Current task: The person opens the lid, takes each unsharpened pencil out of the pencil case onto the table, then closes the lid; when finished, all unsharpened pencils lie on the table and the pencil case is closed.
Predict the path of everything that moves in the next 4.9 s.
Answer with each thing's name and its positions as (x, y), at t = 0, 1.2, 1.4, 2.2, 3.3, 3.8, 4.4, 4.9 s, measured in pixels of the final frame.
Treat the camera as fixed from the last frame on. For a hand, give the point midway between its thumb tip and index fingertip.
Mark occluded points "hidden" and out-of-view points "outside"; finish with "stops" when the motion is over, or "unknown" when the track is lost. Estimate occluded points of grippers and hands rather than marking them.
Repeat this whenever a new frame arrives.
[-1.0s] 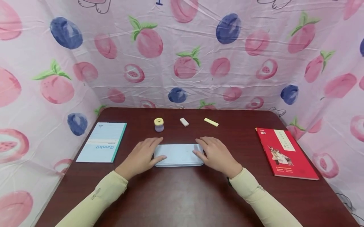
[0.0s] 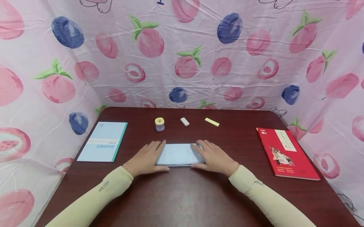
light blue pencil case: (179, 154) (179, 154) (179, 154) (179, 154) (180, 149) stops
left hand: (171, 155) (171, 156) (171, 156) (170, 154) (163, 147) (164, 147) (164, 149) (165, 150)
right hand: (194, 156) (194, 155) (194, 155) (195, 153) (203, 131) (202, 129) (198, 131) (198, 133)

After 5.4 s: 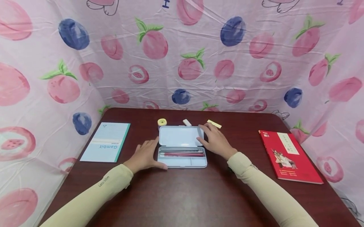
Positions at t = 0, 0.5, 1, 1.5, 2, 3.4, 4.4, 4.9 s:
red pencil: (183, 153) (183, 153) (183, 153) (183, 153) (183, 153) (186, 152) (202, 150) (209, 149)
right hand: (202, 132) (205, 151) (205, 153) (204, 154) (204, 153) (207, 150) (225, 150) (232, 150)

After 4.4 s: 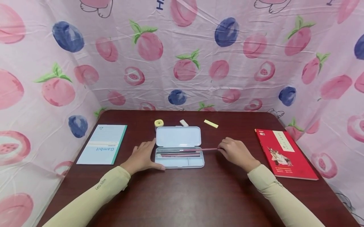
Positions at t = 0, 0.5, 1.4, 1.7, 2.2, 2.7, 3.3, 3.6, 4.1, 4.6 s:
red pencil: (199, 150) (206, 149) (220, 146) stops
right hand: (222, 149) (229, 149) (240, 148) (243, 148) (240, 148) (238, 148) (231, 147) (219, 150) (203, 150) (200, 151)

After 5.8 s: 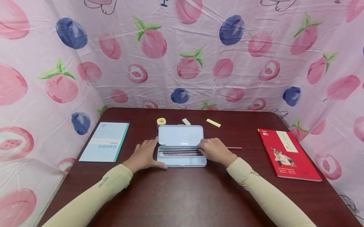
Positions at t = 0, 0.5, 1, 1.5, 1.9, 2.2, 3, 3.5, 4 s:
dark blue pencil with white tip: (182, 149) (184, 149) (190, 149) (197, 150) (202, 150) (206, 151) (217, 152) (224, 153) (227, 155)
right hand: (203, 150) (206, 150) (211, 150) (220, 151) (224, 152) (228, 154) (239, 156) (246, 158) (250, 159)

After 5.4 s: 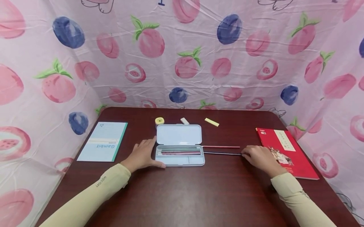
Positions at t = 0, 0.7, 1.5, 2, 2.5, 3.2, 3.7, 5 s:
right hand: (245, 157) (243, 155) (212, 147) (203, 147) (202, 147) (200, 150) stops

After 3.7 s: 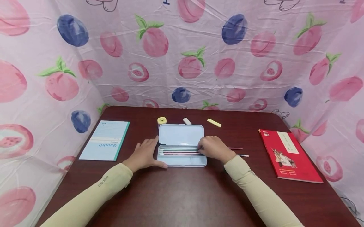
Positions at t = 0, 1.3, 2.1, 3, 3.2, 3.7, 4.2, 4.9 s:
dark green pencil: (182, 150) (182, 149) (182, 149) (185, 150) (188, 150) (197, 151) (208, 153) (218, 155)
right hand: (203, 151) (205, 151) (205, 150) (208, 151) (211, 151) (220, 153) (231, 156) (241, 160)

